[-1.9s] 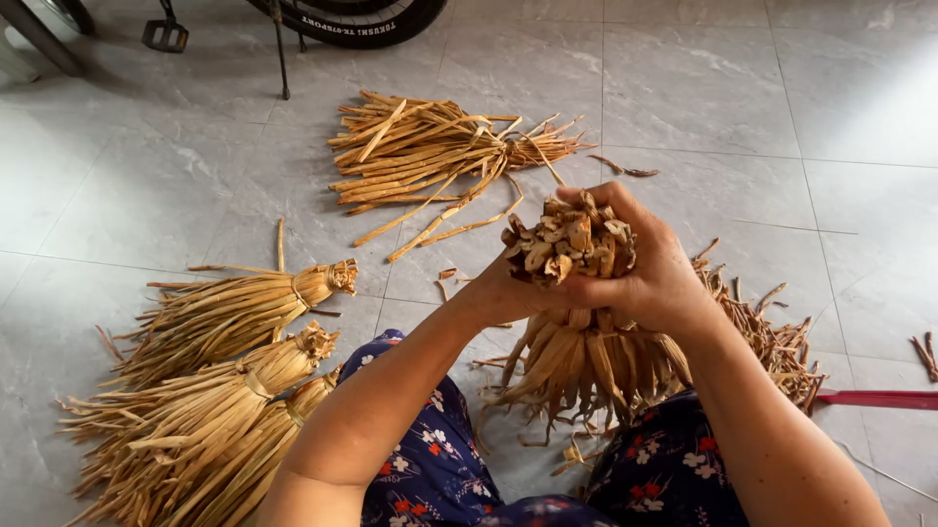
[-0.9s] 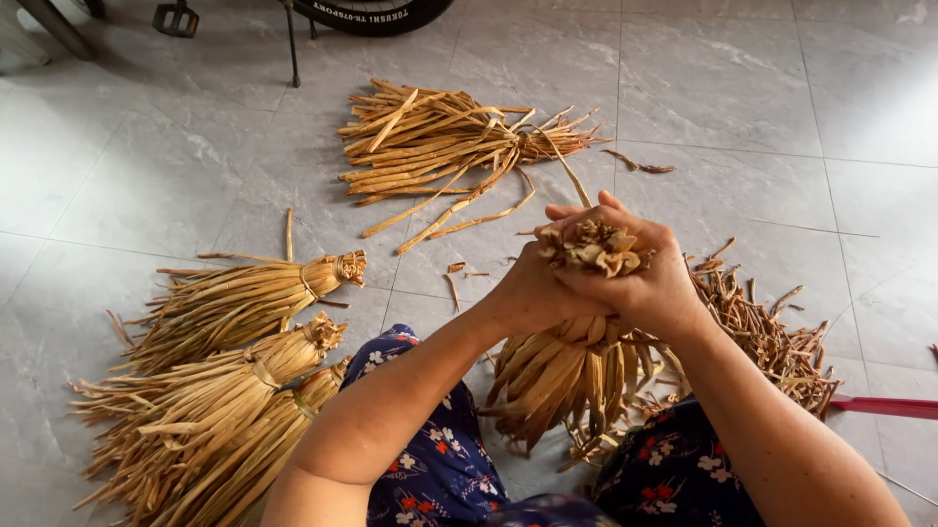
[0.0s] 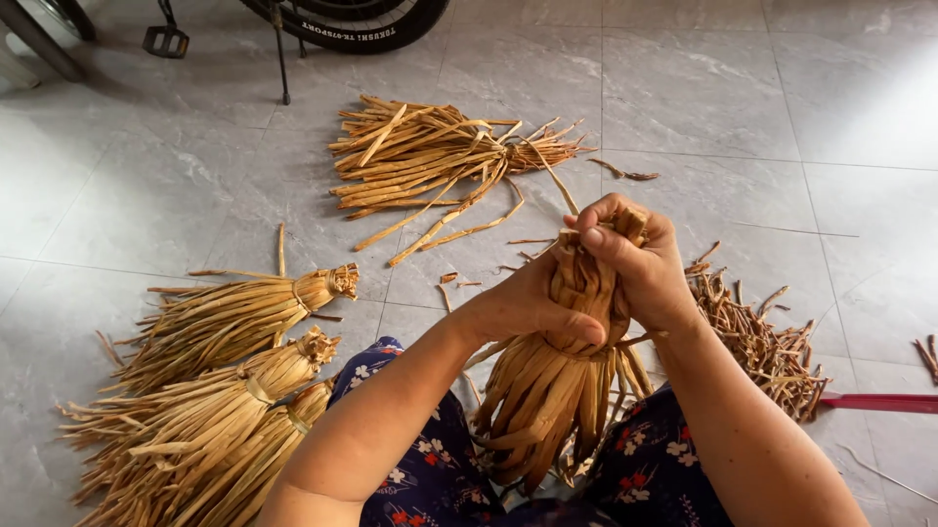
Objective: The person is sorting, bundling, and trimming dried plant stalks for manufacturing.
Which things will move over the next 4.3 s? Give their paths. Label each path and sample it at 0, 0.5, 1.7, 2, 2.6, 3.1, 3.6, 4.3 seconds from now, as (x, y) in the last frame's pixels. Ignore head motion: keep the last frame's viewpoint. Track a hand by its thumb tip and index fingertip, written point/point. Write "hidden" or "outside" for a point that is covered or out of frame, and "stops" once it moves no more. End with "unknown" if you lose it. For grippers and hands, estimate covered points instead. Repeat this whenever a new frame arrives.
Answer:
thick tied bundle of dried stalks: (569, 344) (559, 335) (515, 323) (521, 324) (531, 321) (550, 338) stops
black-handled scissors: hidden hidden hidden hidden (743, 436) (707, 369) (694, 347) (692, 346)
left hand: (602, 335)/(615, 255) (597, 297)/(603, 261) (563, 288)/(546, 221) (571, 291)/(551, 217) (585, 293)/(568, 221) (583, 313)/(587, 203) (595, 306)/(582, 194) (597, 306)/(580, 194)
right hand: (589, 230)/(586, 232) (754, 207)/(666, 149) (685, 446)/(682, 439) (704, 443)/(699, 436) (745, 477)/(781, 462) (734, 448)/(763, 379) (715, 414)/(750, 363) (703, 405)/(744, 365)

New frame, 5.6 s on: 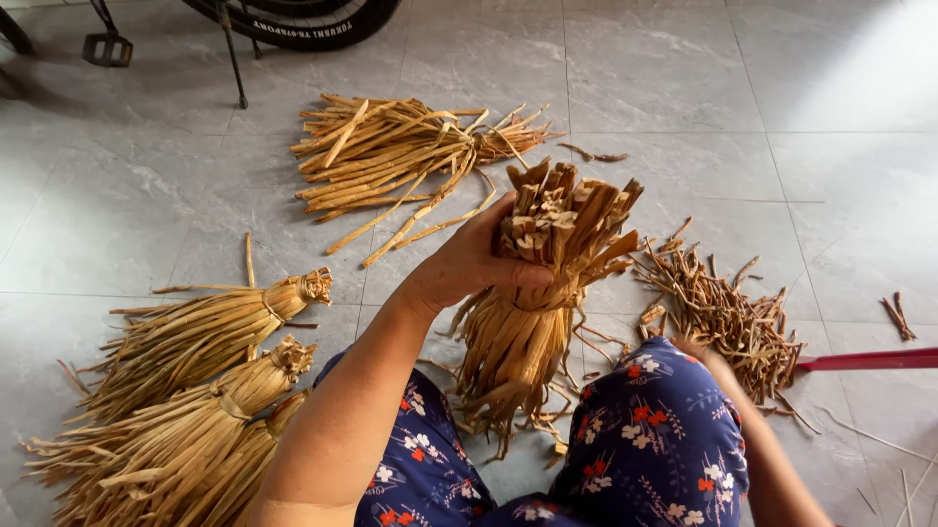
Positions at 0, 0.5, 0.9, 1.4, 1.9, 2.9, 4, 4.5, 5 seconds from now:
thick tied bundle of dried stalks: (535, 300) (548, 335) (566, 378) (557, 362) (551, 343) (420, 299) (391, 305) (481, 298) (473, 332)
loosely tied bundle of dried stalks: (399, 149) (399, 149) (399, 149) (399, 149) (399, 149) (399, 149) (395, 172) (461, 189) (486, 258)
single long dried stalk: hidden hidden hidden hidden hidden hidden (494, 245) (508, 196) (453, 208)
left hand: (548, 278)/(555, 207) (602, 342)/(589, 204) (631, 382)/(637, 288) (600, 350)/(597, 305) (560, 343)/(566, 297) (362, 306)/(391, 315) (362, 370)/(384, 341) (517, 294)/(527, 200) (481, 383)/(484, 319)
right hand: (668, 353)/(676, 312) (548, 286)/(561, 226) (567, 343)/(569, 314) (552, 302)/(559, 283) (512, 308)/(519, 290) (539, 254)/(537, 227) (517, 265)/(515, 268) (526, 242)/(520, 227) (562, 339)/(552, 320)

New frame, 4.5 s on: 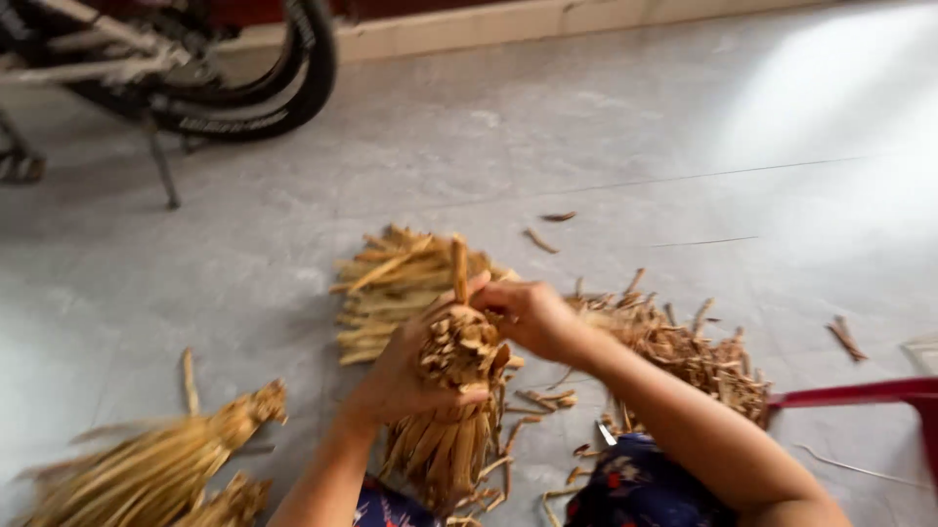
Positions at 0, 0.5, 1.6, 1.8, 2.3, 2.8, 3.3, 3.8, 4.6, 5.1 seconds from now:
thick tied bundle of dried stalks: (447, 403) (442, 451) (461, 508) (459, 450) (513, 482) (542, 510) (534, 522) (532, 511) outside (532, 500)
loosely tied bundle of dried stalks: (410, 285) (452, 331) (403, 511) outside stops
single long dried stalk: (462, 278) (408, 289) (558, 296) (618, 276) (501, 341) (496, 415) (467, 433) (468, 433) (452, 503) (492, 444)
left hand: (485, 391)/(480, 289) (459, 510)/(452, 434) (503, 487)/(483, 361) (479, 414)/(467, 352) (561, 476)/(490, 311) (606, 511)/(497, 330) (577, 509)/(506, 341) (567, 466)/(514, 381) (501, 481)/(519, 447) (477, 504)/(482, 472)
right hand: (487, 316)/(478, 302) (539, 397)/(526, 377) (574, 288)/(553, 281) (618, 262)/(606, 247) (512, 359)/(496, 337) (541, 356)/(525, 342) (560, 418)/(516, 375) outside/(596, 502) (438, 508)/(437, 492) (487, 368)/(480, 372)

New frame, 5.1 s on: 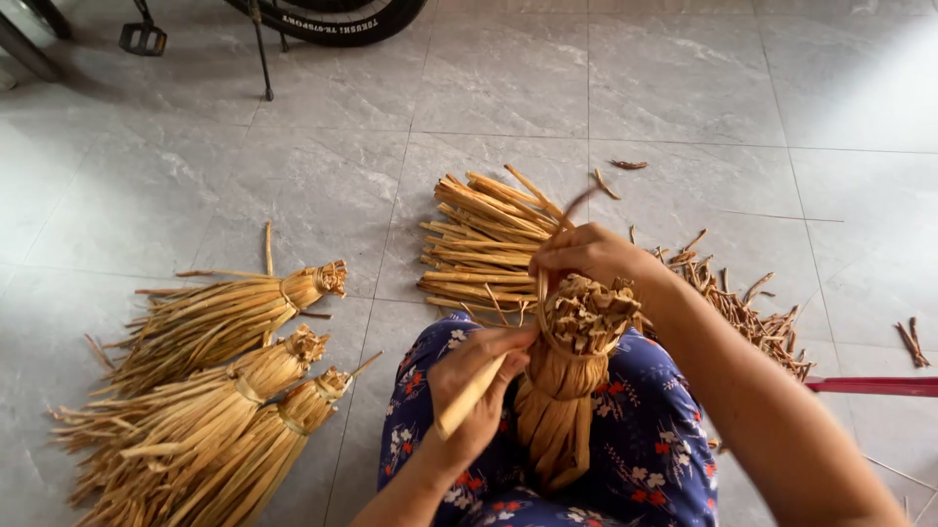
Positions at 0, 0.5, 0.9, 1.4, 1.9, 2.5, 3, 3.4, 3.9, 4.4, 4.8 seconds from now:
thick tied bundle of dried stalks: (566, 373) (558, 366) (561, 376) (567, 343) (564, 359) (559, 374) (558, 394) (565, 390) (574, 379) (575, 378) (562, 359)
single long dried stalk: (539, 322) (556, 333) (567, 335) (670, 360) (634, 362) (603, 380) (598, 378) (603, 374) (608, 353) (599, 358) (564, 330)
left hand: (523, 348)/(530, 330) (442, 304)/(472, 354) (512, 375)/(528, 378) (637, 353)/(654, 313) (621, 346)/(613, 337) (601, 363)/(611, 362) (607, 359)/(606, 361) (611, 376)/(625, 359) (605, 374)/(626, 353) (603, 384)/(621, 365) (564, 385)/(575, 368)
right hand: (545, 267)/(537, 273) (596, 201)/(575, 204) (630, 240)/(610, 239) (649, 361)/(655, 346) (630, 369)/(651, 334) (620, 355)/(613, 331) (607, 333)/(615, 338) (605, 351)/(606, 339) (630, 328)/(643, 321) (631, 353)/(633, 340) (617, 310)/(628, 301)

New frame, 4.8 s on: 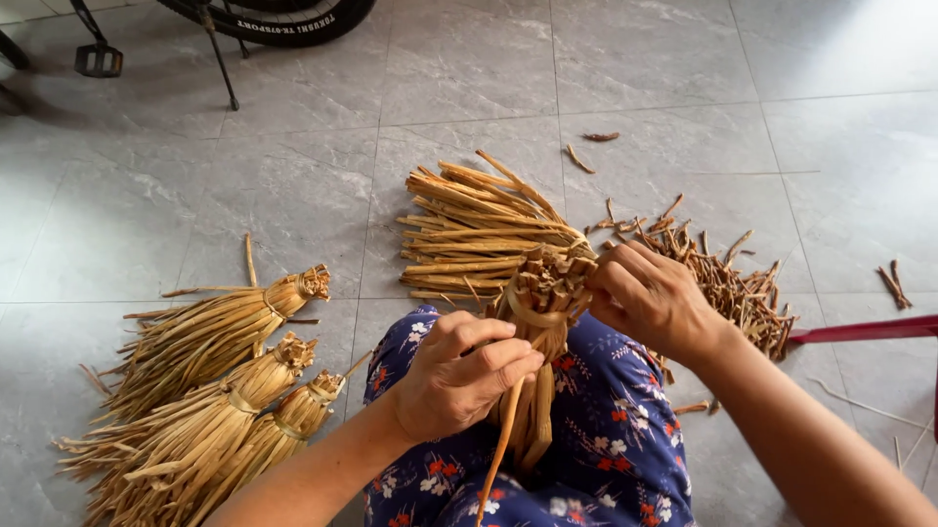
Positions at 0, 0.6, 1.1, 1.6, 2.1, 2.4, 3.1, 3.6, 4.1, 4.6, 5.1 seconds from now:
thick tied bundle of dried stalks: (535, 351) (532, 354) (533, 363) (541, 374) (529, 366) (533, 370) (382, 225) (294, 192) (319, 189) (460, 104) (521, 266)
loosely tied bundle of dried stalks: (491, 231) (491, 231) (491, 231) (491, 231) (491, 231) (491, 231) (491, 231) (529, 226) (526, 162) (540, 154) (540, 154)
black-handled scissors: hidden hidden hidden hidden (728, 396) (672, 360) (705, 342) (619, 307) (569, 287) (715, 379) (678, 369)
single long dried stalk: (535, 322) (536, 316) (554, 328) (572, 308) (579, 305) (573, 325) (293, 170) (129, 163) (293, 239) (370, 275) (415, 295)
left hand: (536, 378)/(543, 360) (538, 362)/(540, 360) (562, 348)/(559, 324) (562, 325)/(559, 315) (575, 325)/(569, 309) (587, 340)/(582, 317) (402, 239)/(366, 211) (260, 178)/(224, 141) (296, 173)/(241, 156) (402, 66)/(386, 28) (447, 305)/(435, 303)
right hand: (590, 297)/(598, 287) (592, 283)/(593, 277) (641, 406)/(644, 403) (650, 427)/(653, 408) (715, 444)/(729, 357) (661, 423)/(671, 342) (692, 356)/(693, 332) (591, 316)/(592, 308) (571, 288)/(575, 281) (713, 378)/(713, 374) (640, 410)/(643, 392)

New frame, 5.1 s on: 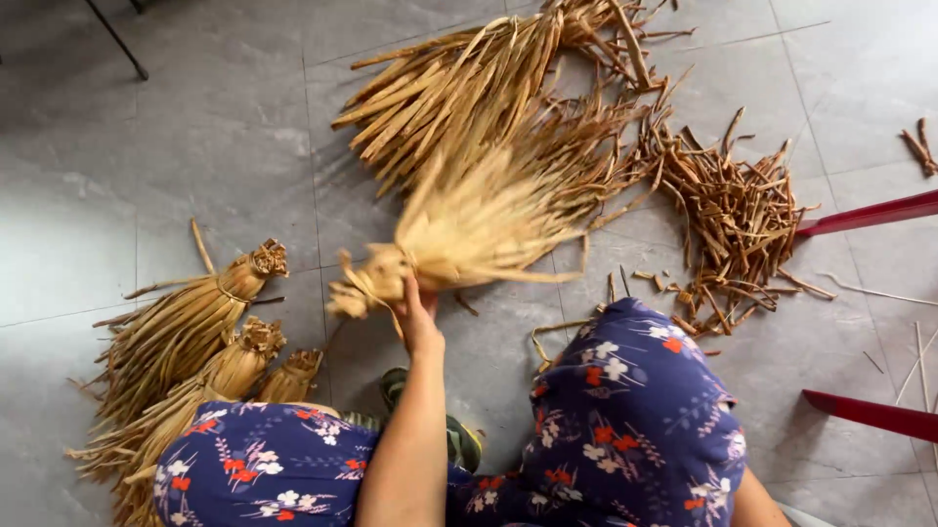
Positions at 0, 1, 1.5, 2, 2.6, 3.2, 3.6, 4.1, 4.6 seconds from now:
black-handled scissors: (677, 286) (583, 289) (587, 282) (666, 285) (626, 298) (598, 291) (604, 290) (594, 293) (612, 283)
single long dried stalk: (363, 288) (376, 357) stops
left hand: (404, 286)/(395, 280) (526, 245)/(521, 237) (538, 261)/(533, 261) (540, 275)/(534, 263) (557, 253)/(559, 246) (565, 272)/(556, 257) (548, 263)/(545, 263) (552, 263)/(550, 266) (565, 285)/(565, 275)
right hand: (639, 336)/(642, 315) (572, 292)/(577, 281) (577, 286)/(580, 275) (651, 280)/(652, 278) (616, 307)/(622, 288) (592, 304)/(592, 286) (596, 294)/(597, 275) (588, 305)/(589, 286) (602, 286)/(599, 280)

